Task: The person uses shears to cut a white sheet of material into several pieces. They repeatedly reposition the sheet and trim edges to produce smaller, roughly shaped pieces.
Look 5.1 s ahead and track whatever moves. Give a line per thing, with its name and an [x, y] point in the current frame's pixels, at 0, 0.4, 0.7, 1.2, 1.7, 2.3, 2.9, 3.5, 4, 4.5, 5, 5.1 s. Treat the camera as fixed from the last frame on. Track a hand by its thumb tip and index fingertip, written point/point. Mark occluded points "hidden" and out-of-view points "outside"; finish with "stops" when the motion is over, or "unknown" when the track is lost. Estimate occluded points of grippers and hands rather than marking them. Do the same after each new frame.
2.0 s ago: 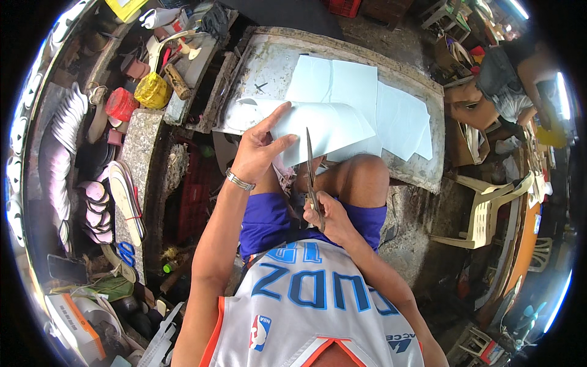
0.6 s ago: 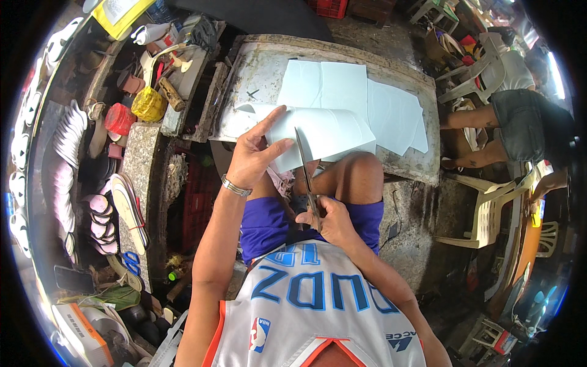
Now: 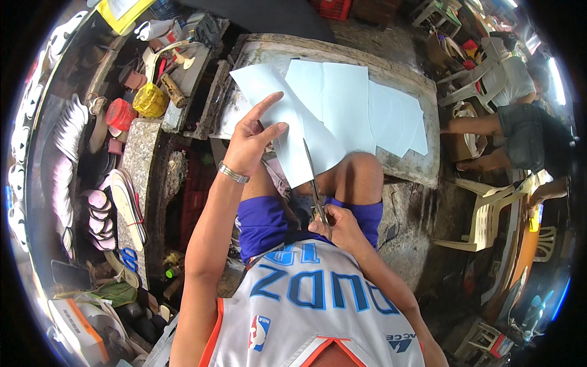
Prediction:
large metal shears: [316, 190] [312, 183] [312, 183] [311, 183] [333, 188] [377, 206] [333, 206] [334, 205] [335, 205] [334, 206] [336, 203] [336, 200]
white sheet, insole-shaped piece: [289, 127] [289, 120] [285, 119] [287, 119] [319, 120] [372, 118] [337, 164] stops
left hand: [287, 129]/[279, 96] [284, 133]/[275, 96] [285, 133]/[276, 99] [286, 134]/[274, 97] [317, 110]/[309, 79] [377, 114]/[371, 75] [325, 153]/[321, 126] [323, 162]/[319, 136] [326, 161]/[322, 133] [327, 161]/[323, 134] [327, 165]/[324, 136] [328, 167]/[325, 137]
right hand: [307, 227]/[319, 226] [301, 221]/[313, 220] [300, 223]/[312, 220] [298, 223]/[309, 219] [316, 224]/[330, 225] [349, 245]/[365, 245] [325, 235]/[325, 241] [323, 230]/[328, 238] [321, 233]/[328, 238] [320, 235]/[329, 238] [325, 231]/[331, 238] [327, 227]/[329, 235]

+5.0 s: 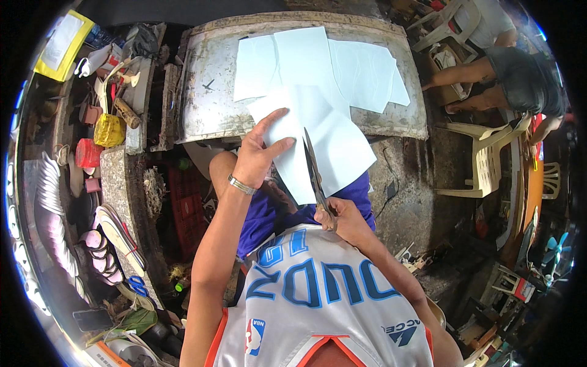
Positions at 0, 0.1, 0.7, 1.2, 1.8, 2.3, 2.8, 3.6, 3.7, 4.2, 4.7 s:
large metal shears: [316, 181] [315, 177] [313, 172] [314, 172] [315, 173] [317, 175] [316, 173] stops
white sheet, insole-shaped piece: [308, 141] [307, 142] [292, 146] [291, 146] [286, 146] [282, 145] [284, 147] [283, 150] [282, 150] [279, 150] [275, 151]
left hand: [294, 143]/[285, 112] [295, 145]/[286, 113] [296, 152]/[290, 123] [296, 153]/[291, 128] [292, 153]/[291, 128] [287, 159]/[295, 131] [287, 164]/[299, 135] [284, 168]/[300, 141] [283, 168]/[299, 141] [274, 170]/[295, 144] [270, 169]/[291, 145]
right hand: [310, 214]/[321, 218] [311, 210]/[317, 215] [309, 206]/[312, 209] [308, 210]/[311, 209] [309, 215]/[319, 211] [311, 218]/[327, 216] [310, 216]/[323, 214] [309, 208]/[323, 206] stops

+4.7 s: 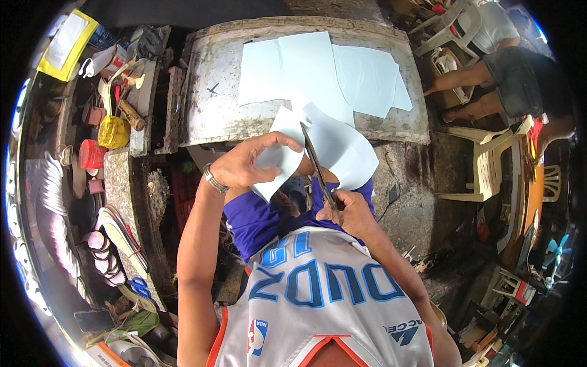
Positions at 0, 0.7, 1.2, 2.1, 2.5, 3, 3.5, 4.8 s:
large metal shears: [318, 174] [307, 165] [325, 163] [307, 168] [276, 176] [281, 169] [288, 168] [299, 172]
white sheet, insole-shaped piece: [281, 156] [283, 162] [307, 169] [219, 144] [239, 177] [247, 173] [256, 172] [258, 174]
white sheet, wide angular piece: hidden [346, 152] [351, 147] [243, 100] stops
left hand: [275, 174]/[297, 150] [285, 175]/[295, 152] [310, 137]/[311, 146] [223, 140]/[219, 126] [245, 185]/[245, 168] [255, 182]/[256, 162] [264, 180]/[267, 161] [265, 186]/[273, 168]
right hand: [315, 216]/[328, 212] [302, 198]/[310, 201] [325, 194]/[326, 200] [307, 213]/[313, 207] [281, 222]/[293, 209] [282, 220]/[297, 202] [286, 217]/[301, 200] [300, 220]/[314, 203]

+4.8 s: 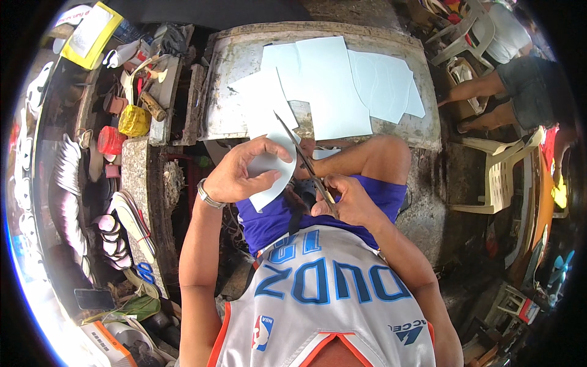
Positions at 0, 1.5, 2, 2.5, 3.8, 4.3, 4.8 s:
large metal shears: [310, 168] [334, 163] [316, 169] [314, 167] [316, 172] [315, 171] [310, 167]
white sheet, insole-shaped piece: [271, 165] [262, 138] [256, 140] [259, 147] [254, 138] [254, 134] [258, 134]
left hand: [276, 177]/[285, 161] [172, 169]/[226, 121] [283, 137]/[255, 117] [282, 146]/[248, 122] [282, 152]/[256, 109] [281, 152]/[258, 108] [272, 143]/[255, 121]
right hand: [308, 214]/[323, 200] [341, 207]/[342, 204] [311, 210]/[319, 205] [309, 204]/[318, 196] [314, 216]/[330, 201] [316, 215]/[331, 204] [311, 211]/[322, 201]

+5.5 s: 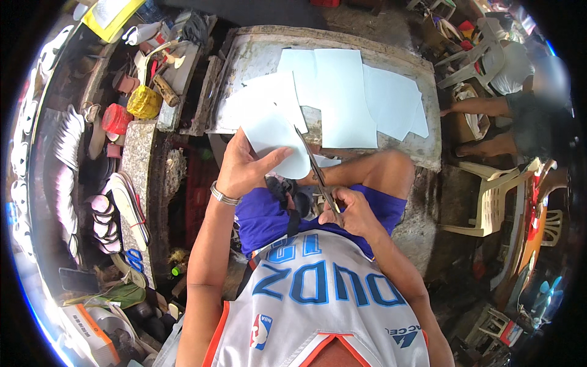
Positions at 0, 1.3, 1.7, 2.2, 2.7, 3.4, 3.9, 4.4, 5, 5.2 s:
large metal shears: [319, 176] [319, 185] [308, 190] [301, 183] [301, 182] [298, 176] [300, 176] [298, 176] [299, 174] [303, 170]
white sheet, insole-shaped piece: [274, 138] [275, 149] [264, 151] [266, 160] [268, 161] [275, 169] [276, 169] [277, 170] [280, 174] [283, 175]
left hand: [288, 152]/[274, 126] [287, 166]/[279, 129] [268, 151]/[258, 125] [273, 161]/[261, 134] [275, 159]/[263, 130] [268, 151]/[266, 138] [271, 152]/[267, 140] [272, 153]/[269, 141] [274, 156]/[264, 135] [278, 161]/[273, 144]
right hand: [316, 222]/[330, 211] [323, 228]/[337, 220] [309, 230]/[320, 222] [302, 224]/[313, 216] [302, 223]/[314, 215] [296, 221]/[299, 207] [296, 221]/[300, 211] [293, 222]/[295, 206] stops

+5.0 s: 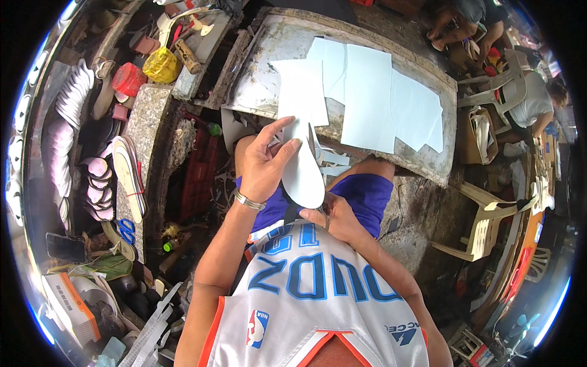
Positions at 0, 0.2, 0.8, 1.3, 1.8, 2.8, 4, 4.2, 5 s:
large metal shears: [317, 167] [321, 163] [323, 160] [320, 156] [319, 163] [321, 162] [321, 158] [322, 160] [327, 165]
white sheet, insole-shaped piece: [301, 163] [304, 165] [310, 171] [311, 166] [305, 173] [310, 175] [300, 175] [299, 168] [293, 156]
left hand: [299, 144]/[291, 120] [302, 150]/[298, 131] [311, 160]/[307, 140] [312, 160]/[307, 142] [302, 138]/[296, 120] [305, 145]/[300, 127] [303, 154]/[301, 132] [302, 155]/[303, 134] [287, 152]/[301, 133]
right hand: [303, 214]/[304, 196] [304, 211]/[306, 195] [308, 207]/[309, 193] [307, 208]/[309, 194] [308, 210]/[307, 198] [312, 209]/[318, 199] [312, 200]/[318, 193] [316, 201]/[323, 194] [326, 208]/[341, 202]

